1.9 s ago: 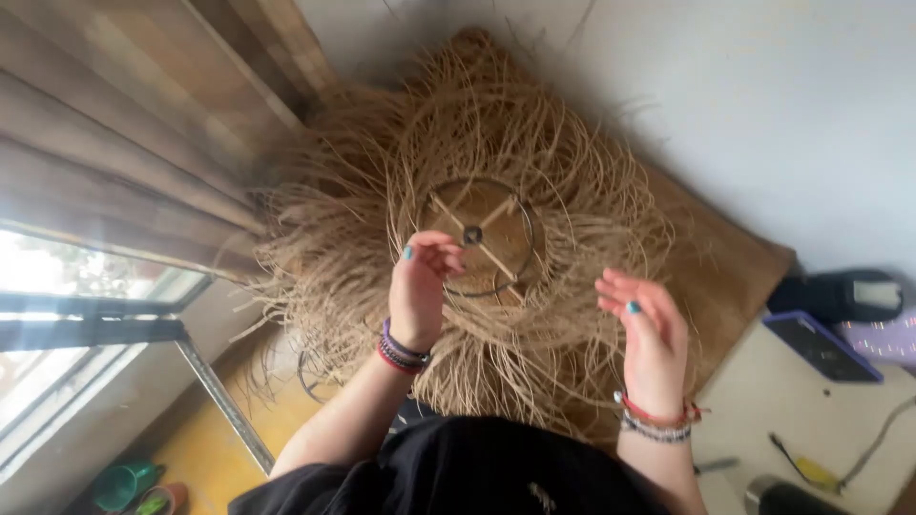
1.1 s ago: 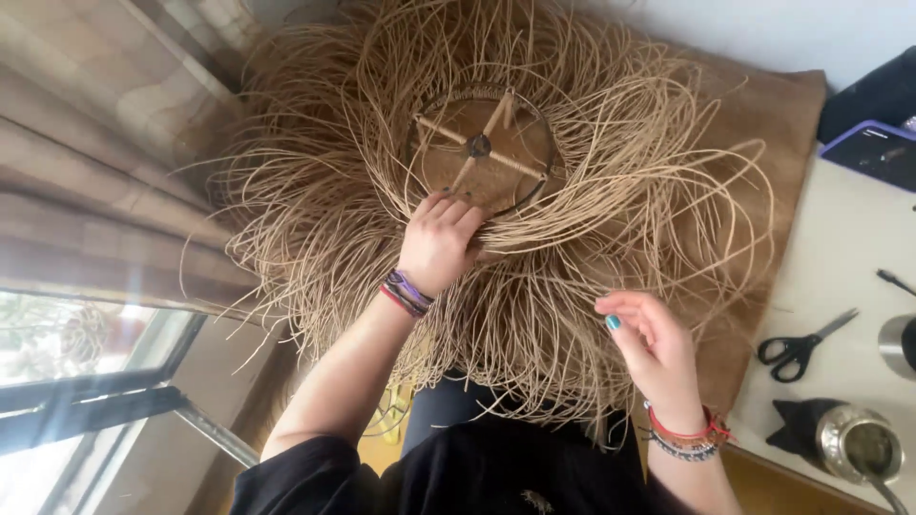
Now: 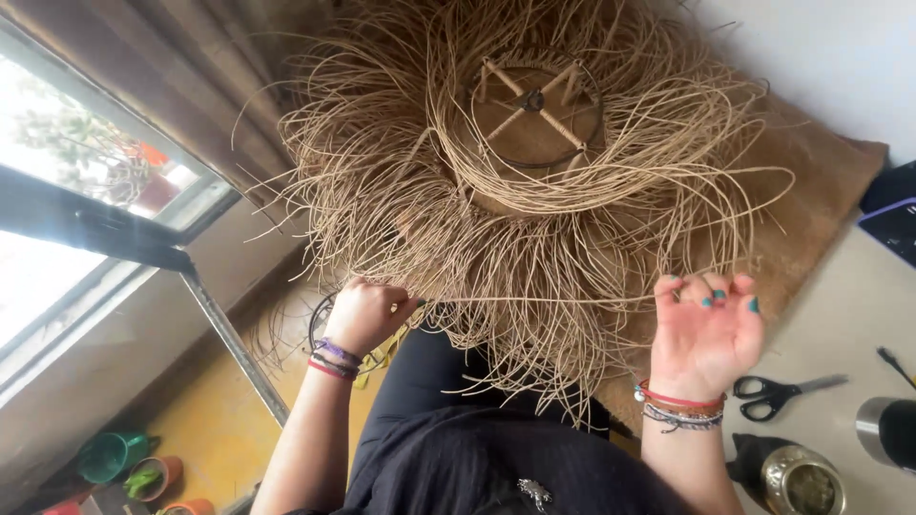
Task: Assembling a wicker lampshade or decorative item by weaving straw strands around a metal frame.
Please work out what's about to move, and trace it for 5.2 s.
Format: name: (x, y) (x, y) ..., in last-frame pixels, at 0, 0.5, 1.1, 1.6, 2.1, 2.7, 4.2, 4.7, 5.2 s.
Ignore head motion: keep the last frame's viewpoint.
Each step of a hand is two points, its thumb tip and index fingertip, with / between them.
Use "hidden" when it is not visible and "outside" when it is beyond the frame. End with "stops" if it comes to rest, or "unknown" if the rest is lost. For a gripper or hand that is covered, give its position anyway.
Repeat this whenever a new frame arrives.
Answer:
single straw strand: (537, 300) (524, 345) (589, 280) (585, 325) (659, 271) (552, 288) (548, 288) (552, 290) (542, 238)
left hand: (420, 299)/(393, 319) (531, 323)/(513, 346) (520, 322)/(511, 323) (525, 270)/(539, 257) (504, 249)/(501, 252) (486, 273)/(492, 270) (554, 249)/(578, 255) (564, 250)/(585, 253) (426, 121)/(439, 126)
right hand: (747, 298)/(745, 292) (541, 387)/(520, 365) (591, 303)/(579, 311) (589, 323)/(582, 316) (657, 311)/(640, 292) (610, 303)/(607, 294) (560, 321)/(549, 324) (558, 324)/(554, 342) (660, 349)/(632, 340)

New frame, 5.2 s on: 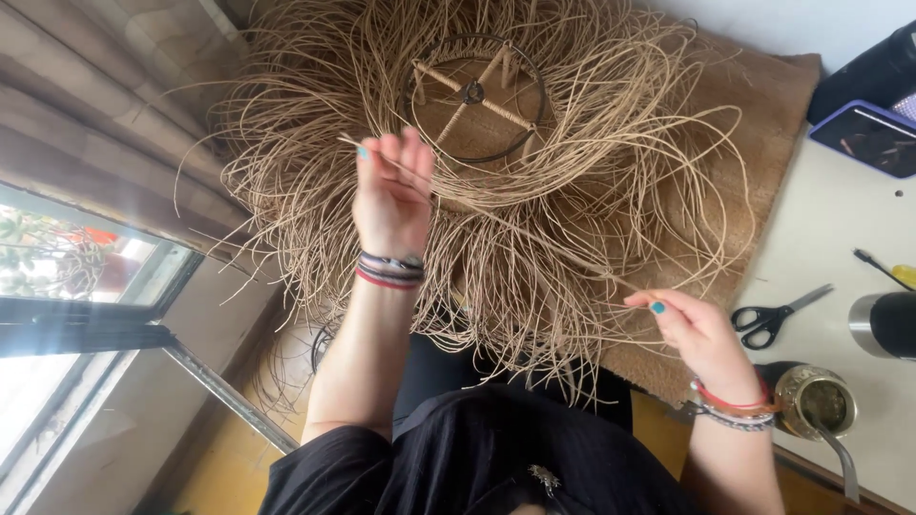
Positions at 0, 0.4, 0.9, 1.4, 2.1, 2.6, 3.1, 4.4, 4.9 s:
bundle of loose straw strands: (512, 186) (512, 186) (512, 186) (512, 186) (533, 175) (585, 268) (580, 275) (497, 264) (497, 264)
single straw strand: (515, 229) (480, 236) (507, 255) (478, 287) (537, 295) (589, 300) (569, 195) (516, 194) (469, 160)
left hand: (369, 142)/(384, 144) (278, 133)/(283, 122) (314, 147)/(331, 145) (268, 205)/(287, 194) (513, 173)/(523, 155) (608, 284)/(600, 264) (544, 276)/(556, 267) (439, 219)/(471, 212) (474, 206)/(470, 169)
right hand: (655, 307)/(626, 304) (685, 332)/(655, 324) (682, 330)/(684, 328) (650, 316)/(646, 312) (591, 314)/(584, 304) (612, 297)/(597, 288) (647, 210)/(636, 215) (598, 211)/(576, 198) (500, 146)/(494, 143)

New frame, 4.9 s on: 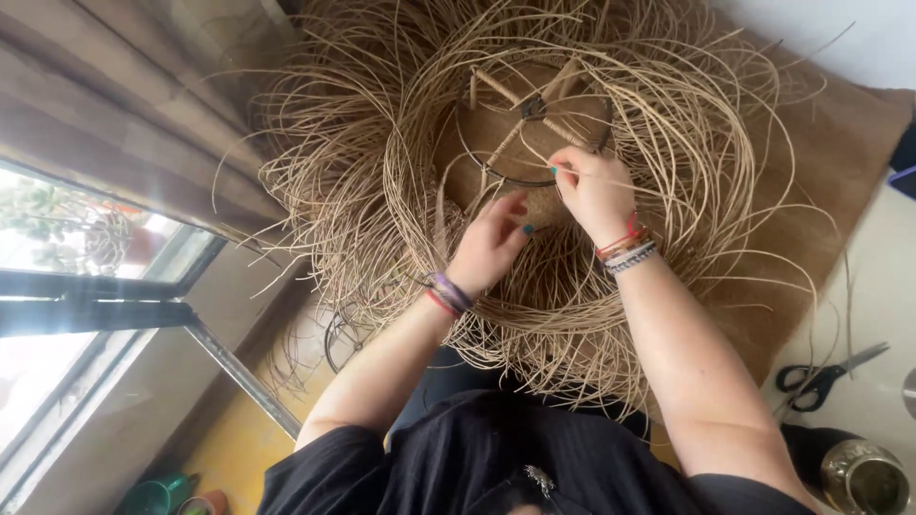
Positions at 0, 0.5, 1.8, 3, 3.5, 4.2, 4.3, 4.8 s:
single straw strand: (522, 180) (560, 179) (545, 178) (567, 210) (562, 213) (545, 206) (540, 206) (536, 202)
left hand: (524, 233)/(524, 193) (551, 238)/(542, 237) (547, 188)/(547, 208) (488, 202)/(480, 145) (545, 222)/(552, 212) (463, 302)/(443, 252) (481, 327)/(497, 246) (532, 200)/(521, 196)
right hand: (558, 169)/(552, 165) (595, 206)/(586, 192) (561, 224)/(553, 211) (583, 240)/(577, 219) (584, 240)/(566, 230) (549, 240)/(534, 233) (552, 242)/(537, 240) (549, 222)/(544, 221)

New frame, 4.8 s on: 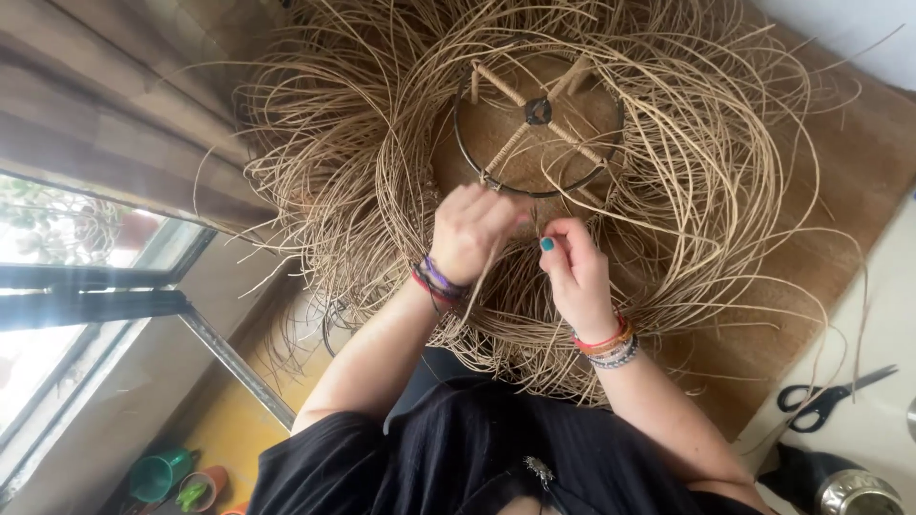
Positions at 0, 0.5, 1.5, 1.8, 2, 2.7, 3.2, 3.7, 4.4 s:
single straw strand: (534, 219) (533, 209) (527, 245) (519, 256) (535, 219) (480, 196) (483, 194) (473, 201) (473, 206)
left hand: (530, 219)/(519, 212) (519, 109)/(514, 118) (498, 318)/(504, 312) (519, 203)/(543, 209) (521, 198)/(541, 207) (480, 224)/(467, 194) (470, 203)/(467, 203) (448, 230)/(450, 189) (561, 330)/(572, 325)
right hand: (548, 240)/(542, 238) (552, 259)/(541, 252) (534, 271)/(518, 290) (511, 290)/(506, 307) (545, 245)/(548, 233) (530, 200)/(526, 190) (495, 192)/(497, 183) (517, 210)/(506, 181) (595, 361)/(578, 335)

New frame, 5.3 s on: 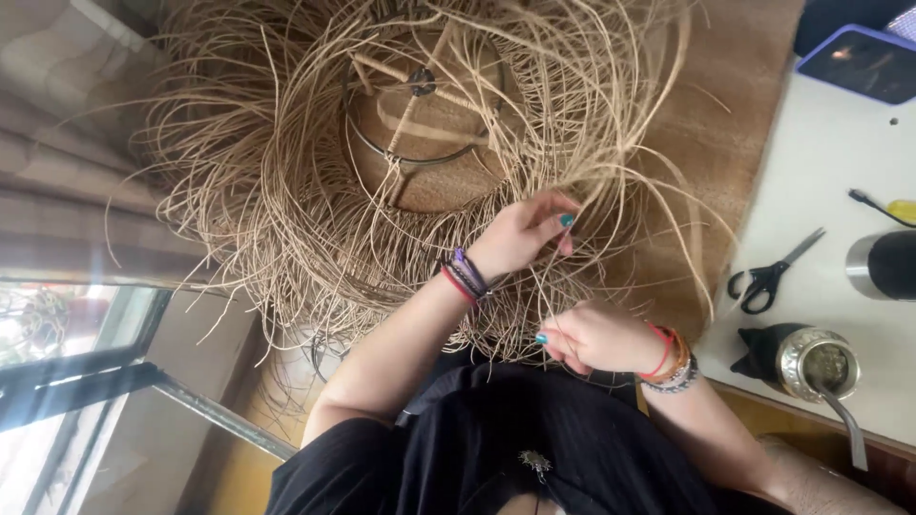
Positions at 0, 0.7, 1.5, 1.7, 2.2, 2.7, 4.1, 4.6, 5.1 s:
single straw strand: (551, 272) (542, 248) (504, 260) (487, 266) (476, 239) (518, 245) (490, 253) (476, 263) (463, 251)
left hand: (561, 223)/(579, 212) (478, 306)/(469, 311) (520, 261)/(514, 269) (482, 232)/(487, 234) (543, 271)/(555, 251) (488, 249)/(483, 260) (412, 230)/(449, 231) (408, 224)/(451, 242) (381, 202)/(409, 227)
right hand: (540, 333)/(556, 358) (620, 189)/(600, 181) (510, 273)/(496, 224) (489, 298)/(473, 305) (516, 229)/(499, 229) (552, 240)/(540, 247) (546, 253)/(531, 262) (524, 273)/(508, 279) (497, 290)/(480, 235)

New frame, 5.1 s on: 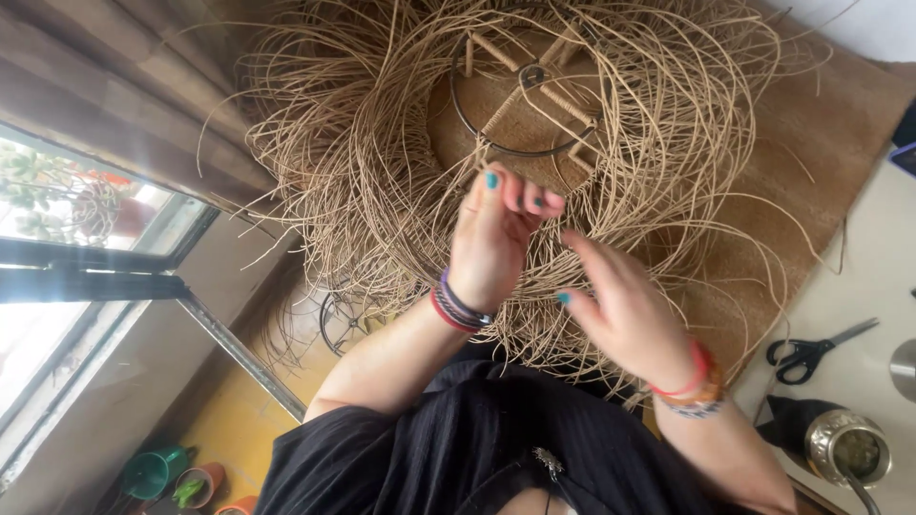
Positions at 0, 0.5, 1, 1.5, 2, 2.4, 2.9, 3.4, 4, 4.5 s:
single straw strand: (551, 243) (511, 253) (573, 310) (541, 264) (517, 241) (506, 233) (512, 218) (544, 151) (530, 180) (568, 166)
left hand: (495, 175)/(514, 206) (363, 173)/(392, 183) (593, 332)/(577, 240) (471, 266)/(479, 263) (447, 246)/(452, 250) (428, 245)/(436, 245) (439, 238)/(510, 253) (534, 160)/(529, 140) (522, 199)/(549, 216) (579, 171)/(601, 147)
right hand: (566, 290)/(565, 234) (647, 302)/(634, 312) (581, 317)/(580, 304) (612, 273)/(591, 265) (584, 251)/(581, 246) (584, 211)/(568, 208) (563, 155)/(561, 145) (559, 136)/(556, 129) (555, 196)/(536, 185) (549, 204)/(551, 201)

